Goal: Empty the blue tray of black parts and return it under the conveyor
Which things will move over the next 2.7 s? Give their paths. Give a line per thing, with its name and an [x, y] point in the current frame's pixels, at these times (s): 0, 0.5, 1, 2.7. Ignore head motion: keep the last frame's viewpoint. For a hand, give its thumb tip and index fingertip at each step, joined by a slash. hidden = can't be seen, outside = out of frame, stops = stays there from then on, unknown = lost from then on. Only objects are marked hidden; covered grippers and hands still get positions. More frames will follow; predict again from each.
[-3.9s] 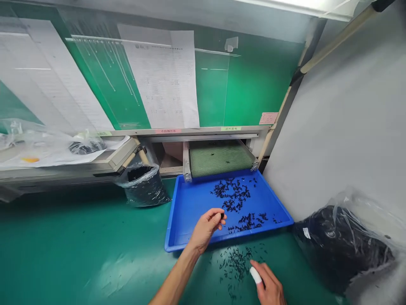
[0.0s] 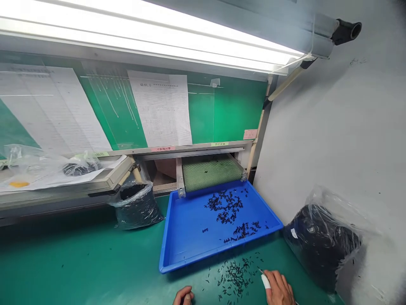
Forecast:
thin metal tool with white grip: [276, 286] [286, 296] [285, 295] [281, 291]
right hand: [272, 285]/[263, 272] [269, 282]/[264, 274] [267, 278]/[264, 274] [237, 255]/[235, 257]

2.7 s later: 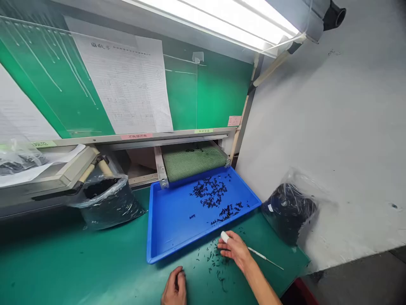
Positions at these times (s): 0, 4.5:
blue plastic tray: [200, 210] outside
batch of small black parts: [214, 197] outside
left hand: [181, 273]/[183, 270] [185, 246]/[182, 237]
right hand: [224, 234]/[222, 236] outside

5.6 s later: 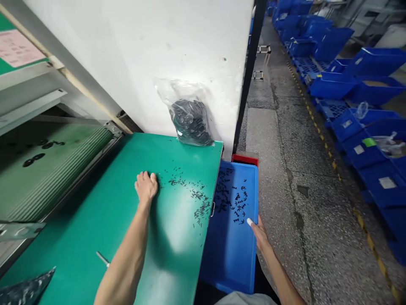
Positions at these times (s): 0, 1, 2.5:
left hand: [158, 171]/[155, 168] [220, 199]/[215, 187] [216, 197]/[216, 185]

